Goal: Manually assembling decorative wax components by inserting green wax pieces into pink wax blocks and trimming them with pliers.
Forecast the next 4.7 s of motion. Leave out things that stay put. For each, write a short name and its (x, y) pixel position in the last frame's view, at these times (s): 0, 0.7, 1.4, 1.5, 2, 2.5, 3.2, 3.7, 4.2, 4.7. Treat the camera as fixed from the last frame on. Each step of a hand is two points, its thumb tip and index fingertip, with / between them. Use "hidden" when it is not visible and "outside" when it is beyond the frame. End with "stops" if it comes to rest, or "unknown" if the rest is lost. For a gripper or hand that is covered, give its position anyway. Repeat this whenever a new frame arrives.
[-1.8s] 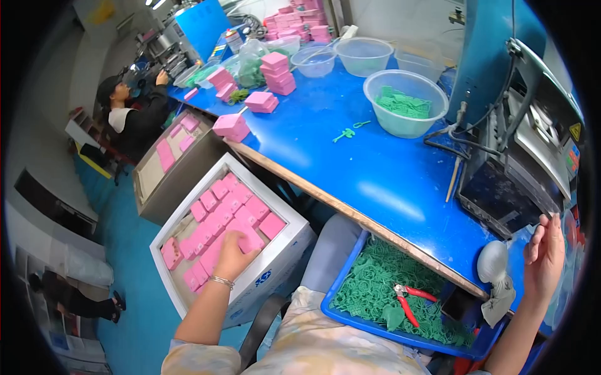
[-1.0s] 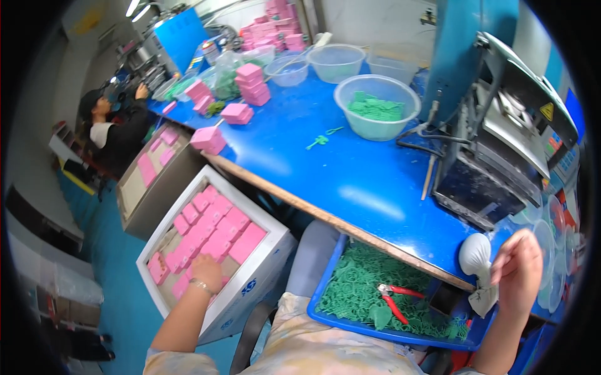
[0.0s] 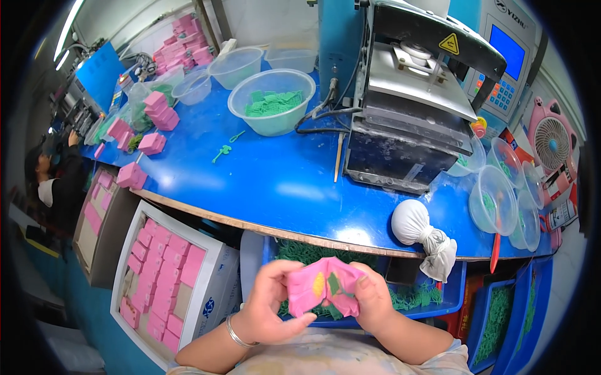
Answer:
pink rubber mold block: (324, 289) (327, 285) (322, 273) (344, 243) (347, 205) stops
green wax lattice piece: (333, 284) (318, 281) (285, 293) (272, 286) (292, 268) (285, 258) (285, 281) (278, 286) (311, 284) (317, 283)
red-handled cutting pliers: (348, 283) (348, 283) (348, 283) (348, 283) (343, 281) (341, 280) (317, 305) (327, 299) hidden hidden
left hand: (317, 323)/(301, 272) (321, 296)/(311, 286) (263, 282)/(278, 286) (253, 275)/(270, 289) (279, 285)/(294, 272) (288, 282)/(296, 270) (299, 281)/(297, 273) (297, 286)/(292, 277) (317, 303)/(311, 259) (317, 305)/(302, 255)
right hand: (350, 285)/(326, 279) (347, 295)/(325, 286) (327, 289)/(352, 288) (335, 260)/(366, 256) (349, 296)/(358, 290) (343, 295)/(347, 297) (327, 318)/(316, 326) (326, 314)/(332, 320) (334, 300)/(328, 291) (325, 303)/(325, 290)

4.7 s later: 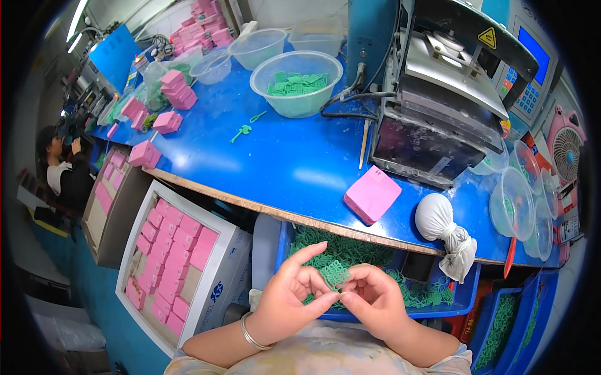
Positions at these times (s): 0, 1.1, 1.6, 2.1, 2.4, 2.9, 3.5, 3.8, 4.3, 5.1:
pink rubber mold block: (372, 195) (372, 195) (372, 195) (372, 195) (372, 202) (359, 290) (330, 274) (338, 279) (324, 275) (368, 275)
green wax lattice piece: (334, 274) (337, 285) (337, 285) (290, 162) hidden hidden hidden hidden hidden hidden
white cloth powder pouch: (443, 231) (443, 231) (443, 231) (443, 231) (443, 231) (443, 231) (460, 253) (389, 270) (455, 217) (474, 218)
left hand: (333, 297)/(321, 243) (335, 306)/(345, 275) (335, 306)/(346, 279) (297, 184)/(294, 181) (311, 144)/(302, 105) (357, 315)/(376, 255) (296, 213)/(356, 239) (302, 213)/(353, 224) (270, 243)/(337, 234) (368, 289)/(373, 255)
right hand: (341, 295)/(342, 282) (342, 298)/(341, 290) (341, 298)/(339, 292) (352, 238)/(366, 201) (367, 228)/(369, 204) (361, 296)/(358, 267) (452, 275)/(465, 264) (406, 299)/(397, 293) (454, 249)/(464, 227) (374, 286)/(391, 271)

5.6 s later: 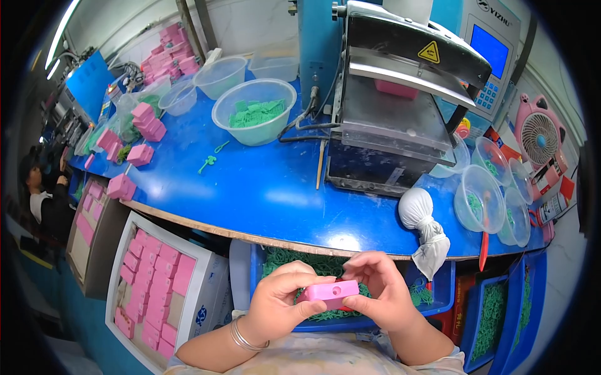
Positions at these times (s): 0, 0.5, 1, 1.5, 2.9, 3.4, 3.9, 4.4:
pink rubber mold block: (332, 292) (327, 299) (324, 300) (335, 300) (333, 288) (217, 265) (254, 248) (328, 239)
pink rubber mold block: (395, 90) (395, 90) (395, 90) (395, 90) (395, 90) (395, 90) (412, 109) hidden
clear plastic plate: (393, 118) (393, 118) (393, 118) (393, 118) (393, 118) (393, 118) (399, 166) (341, 286)
left hand: (328, 311)/(327, 279) (334, 313)/(331, 289) (332, 306)/(334, 283) (333, 313)/(337, 283) (324, 304)/(330, 259) (199, 277)/(254, 226) (298, 287)/(233, 204) (325, 268)/(319, 207)
right hand: (340, 300)/(350, 277) (352, 300)/(349, 281) (329, 306)/(340, 290) (355, 289)/(343, 276) (338, 283)/(333, 251) (437, 207)/(395, 214) (434, 209)/(392, 216) (367, 325)/(338, 288)

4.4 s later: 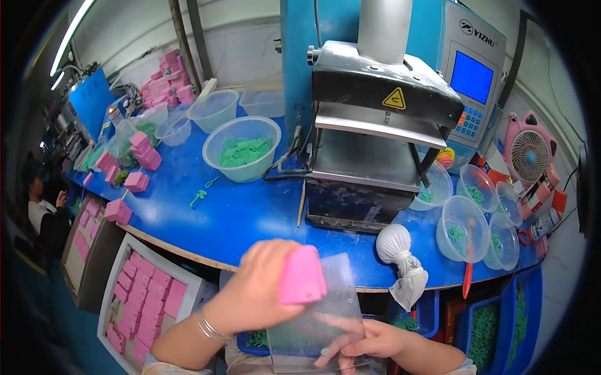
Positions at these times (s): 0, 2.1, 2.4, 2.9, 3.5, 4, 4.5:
pink rubber mold block: (302, 276) (369, 133) hidden hidden hidden hidden hidden
pink rubber mold block: hidden (246, 226) (248, 226) (244, 225) (215, 242) (160, 328) (168, 318)
clear plastic plate: (317, 317) (367, 169) (371, 179) (372, 185) (355, 177) stops
left hand: (304, 300)/(298, 245) (254, 241)/(236, 207) (258, 244)/(236, 205) (252, 241)/(232, 200) (227, 256)/(193, 218) (178, 336)/(162, 327) (169, 349)/(169, 342)
right hand: (344, 352)/(318, 317) (413, 189)/(388, 194) (408, 189)/(385, 210) (399, 185)/(380, 212) (334, 268)/(343, 276) (342, 277)/(351, 283) (346, 275)/(353, 282)

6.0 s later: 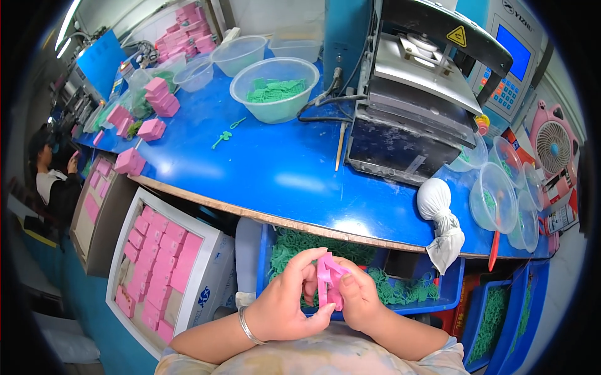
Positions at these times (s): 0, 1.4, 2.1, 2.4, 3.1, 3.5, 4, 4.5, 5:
pink rubber mold block: (330, 281) (302, 283) (308, 290) (316, 288) (296, 193) stops
green wax lattice piece: hidden (301, 269) (311, 282) (323, 286) (346, 262) (270, 260) (283, 273) (288, 279) (301, 262)
red-handled cutting pliers: (336, 280) (336, 280) (336, 280) (336, 280) (336, 280) (333, 279) (323, 290) (328, 290) (335, 284)
left hand: (330, 308)/(324, 250) (271, 235)/(317, 247) (290, 242)/(326, 261) (297, 238)/(335, 256) (348, 279)/(346, 237) (282, 263)/(281, 255) (293, 272)/(290, 266) (297, 274)/(297, 273) (303, 282)/(306, 265)
right hand: (337, 276)/(320, 278) (322, 286)/(322, 257) (340, 293)/(331, 275) (348, 301)/(343, 285) (369, 272)/(378, 262) (330, 296)/(342, 285) (320, 302)/(322, 301) (324, 299)/(327, 301) (328, 292)/(335, 277)

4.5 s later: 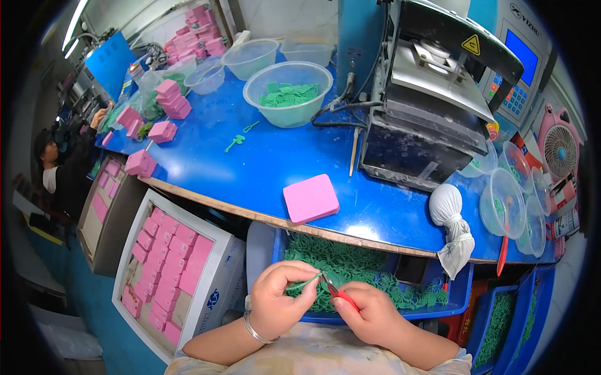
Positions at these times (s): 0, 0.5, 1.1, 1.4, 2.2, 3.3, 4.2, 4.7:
pink rubber mold block: (311, 198) (311, 198) (311, 198) (311, 198) (317, 200) (297, 253) (370, 302) (370, 294)
green wax lattice piece: (300, 284) (314, 268) (339, 294) (338, 297) hidden hidden hidden hidden
red-handled cutting pliers: (340, 295) (346, 289) (358, 281) (358, 281) (358, 281) hidden hidden hidden
white cloth powder pouch: (451, 220) (451, 220) (451, 220) (451, 220) (451, 220) (330, 289) (454, 225) (454, 225)
left hand: (309, 280)/(309, 279) (316, 288)/(319, 271) (331, 308)/(341, 280) (327, 302)/(336, 288) (329, 227)/(302, 159) (250, 259)/(329, 242) (349, 285)/(373, 271) (357, 298)/(361, 277)
right hand: (335, 305)/(338, 306) (339, 298)/(347, 283) (343, 309)/(346, 306) (341, 310)/(345, 306) (367, 253)/(378, 236) (345, 311)/(343, 292) (365, 322)/(385, 288) (365, 305)/(378, 277)

